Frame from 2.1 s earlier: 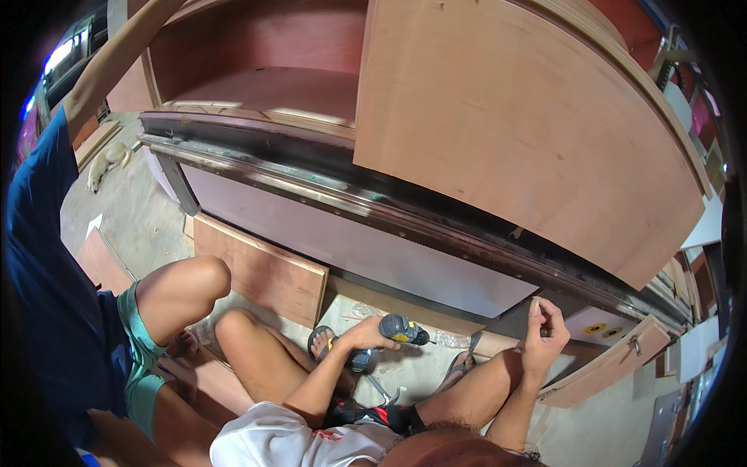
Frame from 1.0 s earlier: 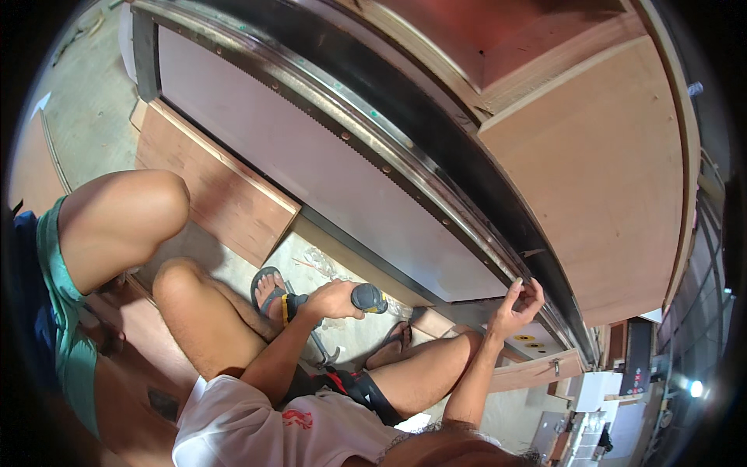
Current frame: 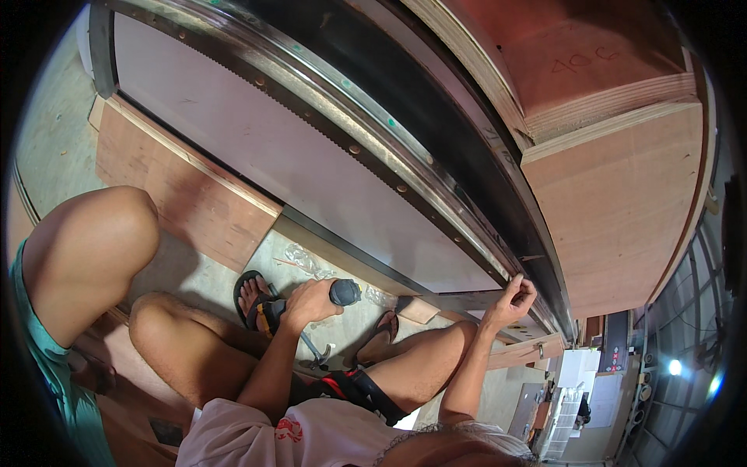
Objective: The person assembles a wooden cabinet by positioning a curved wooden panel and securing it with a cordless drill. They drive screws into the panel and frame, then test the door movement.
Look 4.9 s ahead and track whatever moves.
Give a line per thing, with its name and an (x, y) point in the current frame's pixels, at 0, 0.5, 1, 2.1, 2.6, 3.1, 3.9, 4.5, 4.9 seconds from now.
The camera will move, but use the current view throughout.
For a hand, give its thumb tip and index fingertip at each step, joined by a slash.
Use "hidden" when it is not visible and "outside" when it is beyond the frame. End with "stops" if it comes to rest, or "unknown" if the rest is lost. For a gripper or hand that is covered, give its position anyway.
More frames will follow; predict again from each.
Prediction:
cordless drill: (341, 293) (341, 295) (340, 295) (340, 297) (340, 297) (337, 296) (317, 283) stops
left hand: (340, 311)/(338, 286) (338, 311)/(338, 287) (337, 311)/(337, 287) (335, 312)/(335, 288) (336, 314)/(334, 288) (333, 311)/(332, 290) (315, 297)/(310, 278) (315, 298)/(307, 274) (316, 296)/(306, 271)

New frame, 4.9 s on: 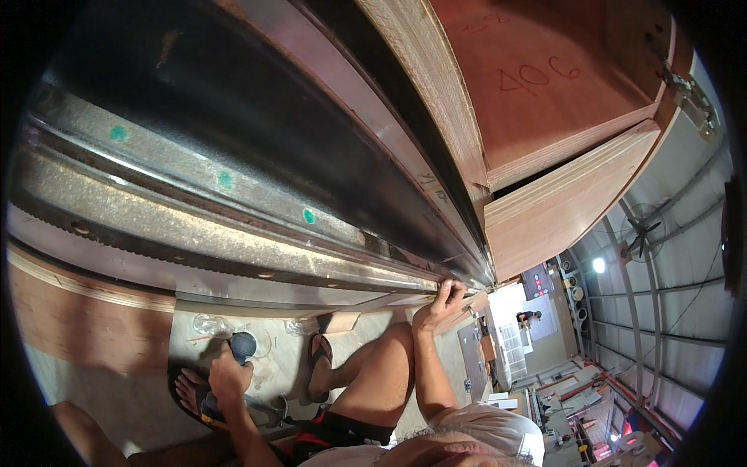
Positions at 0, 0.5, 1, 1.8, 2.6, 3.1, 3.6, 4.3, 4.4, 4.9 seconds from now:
large plywood cabinet door: (568, 208) (568, 208) (568, 208) (567, 221) (568, 214) (568, 211) (566, 212) (544, 215) (543, 215) (562, 219)
right hand: (449, 281)/(444, 290) (448, 280)/(443, 289) (440, 281)/(443, 283) (445, 275)/(487, 267) (443, 271)/(487, 262) (444, 268)/(486, 257) (440, 271)/(483, 260) (430, 272)/(473, 259) (430, 272)/(473, 259) (439, 271)/(481, 258)

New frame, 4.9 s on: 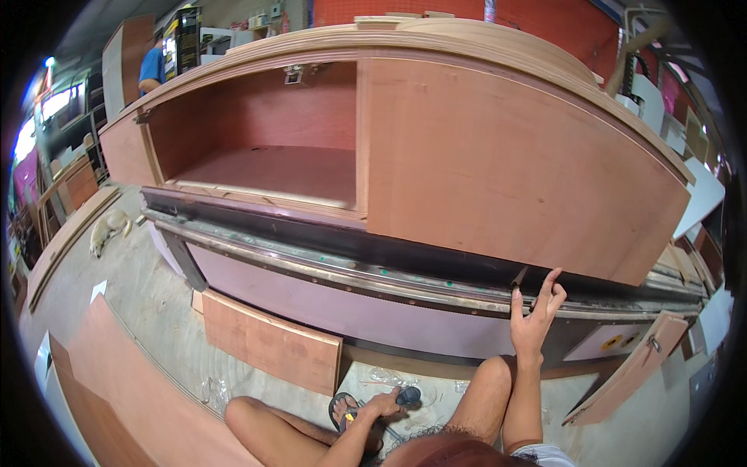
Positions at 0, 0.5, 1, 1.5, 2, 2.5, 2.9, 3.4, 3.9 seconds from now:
cordless drill: (407, 398) (412, 396) (434, 390) (423, 391) (421, 392) (408, 394) stops
left hand: (406, 411)/(396, 388) (407, 410)/(403, 390) (422, 405)/(437, 380) (414, 403)/(423, 383) (404, 407)/(415, 388) (374, 365)/(375, 366) (387, 252)/(395, 253) (389, 227)/(394, 237) (388, 228)/(391, 236)
right hand: (521, 295)/(558, 266) (521, 290)/(557, 263) (527, 288)/(562, 263) (524, 286)/(563, 262) (529, 287)/(562, 262) (523, 288)/(560, 264) (571, 282)/(567, 276) (587, 265)/(567, 267) (588, 267)/(569, 274)

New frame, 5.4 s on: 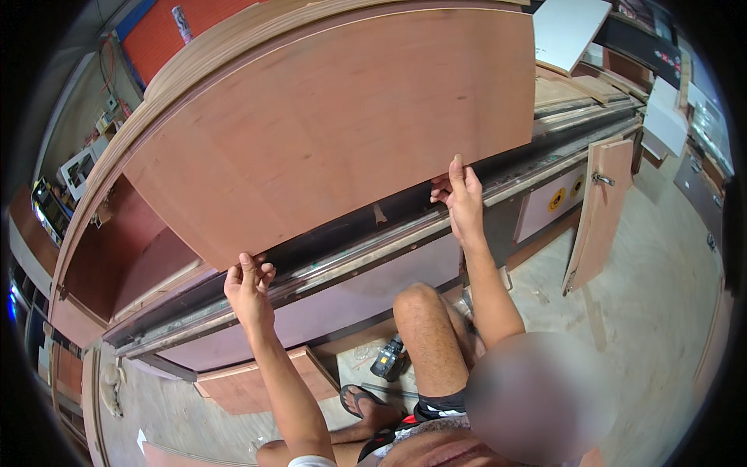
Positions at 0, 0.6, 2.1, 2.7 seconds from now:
large plywood cabinet door: (338, 125) (324, 119) (330, 107) (290, 126)
left hand: (240, 256)/(251, 256) (246, 251)/(261, 252) (323, 341)/(330, 334) (339, 359)/(347, 350)
right hand: (459, 158)/(445, 172) (466, 157)/(451, 164) (406, 199)/(421, 192) (328, 208)/(349, 144)

